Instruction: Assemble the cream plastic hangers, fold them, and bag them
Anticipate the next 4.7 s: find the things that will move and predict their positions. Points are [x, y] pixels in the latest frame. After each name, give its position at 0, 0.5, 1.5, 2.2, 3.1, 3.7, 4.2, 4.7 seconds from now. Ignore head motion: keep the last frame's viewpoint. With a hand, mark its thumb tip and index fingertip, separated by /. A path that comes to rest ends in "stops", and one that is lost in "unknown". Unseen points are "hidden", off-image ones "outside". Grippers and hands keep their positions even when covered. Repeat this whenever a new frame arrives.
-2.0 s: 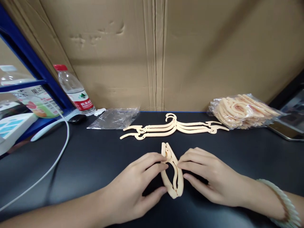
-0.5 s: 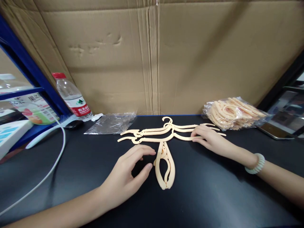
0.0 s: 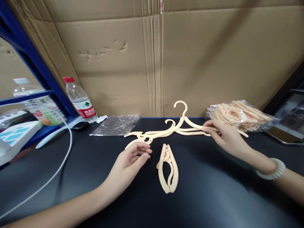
cream plastic folding hanger: [182, 121] [175, 131] [177, 138] [178, 165] [176, 184] [189, 161] [185, 164] [186, 164]
left hand: [149, 153]/[150, 149] [149, 150]/[141, 133] [145, 145]/[148, 141] [152, 148]/[147, 155] [168, 167]/[165, 169] [170, 223]/[177, 171] [169, 221]/[177, 168] [160, 182]/[167, 153]
right hand: [206, 128]/[204, 130] [202, 136]/[200, 136] [207, 133]/[195, 130] [197, 142]/[194, 127] [183, 193]/[163, 178] [189, 164]/[179, 155] [189, 175]/[177, 156] [209, 129]/[204, 130]

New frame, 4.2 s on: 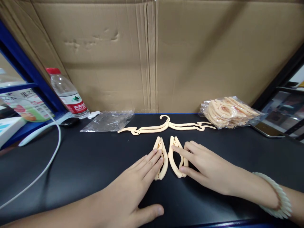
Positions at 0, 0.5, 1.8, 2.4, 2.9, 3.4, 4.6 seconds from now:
cream plastic folding hanger: [168, 125] [168, 125] [169, 126] [175, 112] [164, 123] [163, 128] [162, 128]
left hand: [161, 211]/[170, 161] [153, 175]/[160, 147] [148, 164]/[156, 147] [141, 142]/[137, 129] [132, 145]/[129, 126] [152, 160]/[152, 141] [132, 134]/[128, 129]
right hand: [181, 168]/[170, 150] [202, 123]/[197, 125] [194, 129]/[195, 132] [206, 118]/[204, 121] [196, 129]/[191, 129] [199, 128]/[187, 126] [198, 130]/[188, 129]

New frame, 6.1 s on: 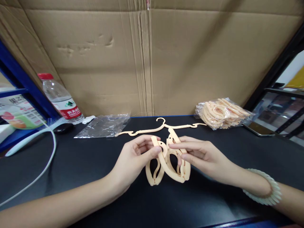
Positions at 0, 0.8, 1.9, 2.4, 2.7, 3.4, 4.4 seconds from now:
cream plastic folding hanger: [154, 166] [154, 166] [152, 153] [152, 158] stops
cream plastic folding hanger: [174, 161] [174, 161] [172, 154] stops
cream plastic folding hanger: [173, 158] [188, 143] [191, 155] stops
cream plastic folding hanger: [164, 126] [164, 126] [164, 126] [163, 125] [168, 125] [169, 119] [166, 123]
left hand: [163, 147]/[160, 141] [160, 156]/[163, 149] [169, 204]/[176, 162] [151, 146]/[155, 144] [147, 141]/[148, 143] [136, 129]/[135, 127] [143, 134]/[145, 126]
right hand: [180, 156]/[168, 149] [187, 140]/[182, 138] [198, 179]/[178, 145] [189, 130]/[182, 125] [189, 128]/[188, 131] [198, 124]/[196, 126] [197, 124]/[193, 124]

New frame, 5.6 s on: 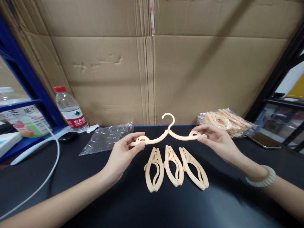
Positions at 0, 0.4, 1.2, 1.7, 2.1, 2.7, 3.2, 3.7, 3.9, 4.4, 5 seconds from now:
cream plastic folding hanger: [154, 170] [154, 170] [154, 170] [154, 170] [154, 170] [155, 174] [160, 149] [162, 141] stops
cream plastic folding hanger: [174, 166] [174, 166] [174, 166] [174, 166] [174, 166] [175, 171] [173, 147] [174, 137] [173, 138] stops
cream plastic folding hanger: [194, 168] [194, 168] [194, 168] [194, 168] [194, 168] [190, 165] [187, 145] [186, 137] [186, 138] hidden hidden
cream plastic folding hanger: [168, 132] [174, 142] [172, 168] [164, 168] [133, 165] [137, 168] [145, 146] [147, 141] [144, 142] [142, 142] [141, 143]
left hand: [147, 142]/[145, 134] [148, 141]/[144, 133] [164, 160]/[162, 154] [157, 148]/[156, 155] [136, 153]/[133, 157] [153, 212]/[159, 172] [166, 164]/[159, 143] [158, 156]/[151, 138] [158, 155]/[149, 139] [148, 143]/[144, 134] [150, 147]/[144, 140]
right hand: [197, 137]/[196, 131] [204, 127]/[203, 128] [182, 169]/[168, 167] [186, 174]/[181, 177] [193, 143]/[188, 144] [186, 202]/[172, 166] [174, 166]/[168, 147] [173, 150]/[170, 137] [174, 150]/[170, 138] [178, 145]/[173, 138] [176, 147]/[175, 147]

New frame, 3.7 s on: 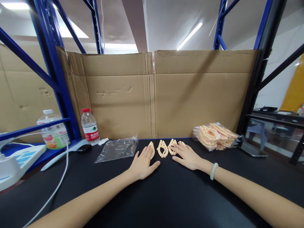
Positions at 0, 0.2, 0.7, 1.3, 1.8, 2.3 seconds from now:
left hand: [159, 162]/[153, 148] [159, 162]/[152, 149] [151, 152]/[148, 145] [153, 156]/[148, 150] [158, 163]/[156, 152] [158, 162]/[155, 153]
right hand: [172, 158]/[170, 148] [173, 158]/[170, 148] [175, 153]/[171, 147] [174, 155]/[174, 156] [161, 166]/[154, 159] [161, 166]/[154, 160]

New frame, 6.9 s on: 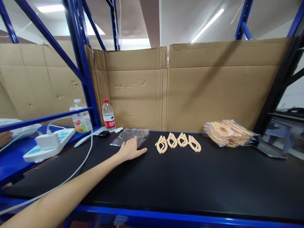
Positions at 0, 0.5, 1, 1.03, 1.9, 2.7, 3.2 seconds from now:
empty clear plastic bag: [130, 137] [134, 181] [160, 188] [161, 188] [167, 172] [165, 169] [166, 172]
left hand: [146, 148]/[136, 137] outside/[131, 181] outside/[161, 194] outside/[163, 193] [155, 182]/[161, 180] [142, 189]/[148, 191] [147, 189]/[152, 185]

